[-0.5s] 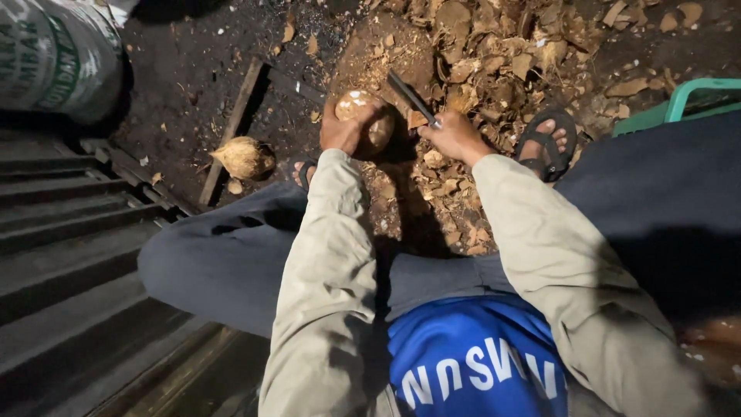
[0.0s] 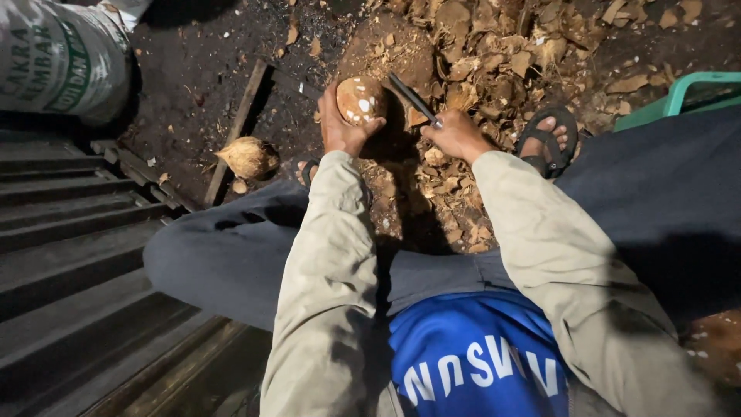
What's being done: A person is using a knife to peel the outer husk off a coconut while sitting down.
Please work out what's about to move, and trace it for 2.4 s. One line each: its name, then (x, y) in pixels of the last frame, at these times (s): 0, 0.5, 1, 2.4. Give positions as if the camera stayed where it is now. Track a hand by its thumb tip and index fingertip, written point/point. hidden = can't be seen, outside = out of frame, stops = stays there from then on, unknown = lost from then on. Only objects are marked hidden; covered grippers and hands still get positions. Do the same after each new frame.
brown coconut with white spots: (361, 103) (361, 107) (374, 103) (379, 96)
dark-bladed knife: (416, 100) (416, 103) (416, 99) (417, 64)
left hand: (384, 123)/(340, 77) (348, 88)/(344, 87) (350, 77)/(355, 79) (360, 71)/(359, 75)
right hand: (418, 136)/(434, 144) (421, 135)/(435, 144) (417, 126)/(430, 122) (417, 97)/(430, 118)

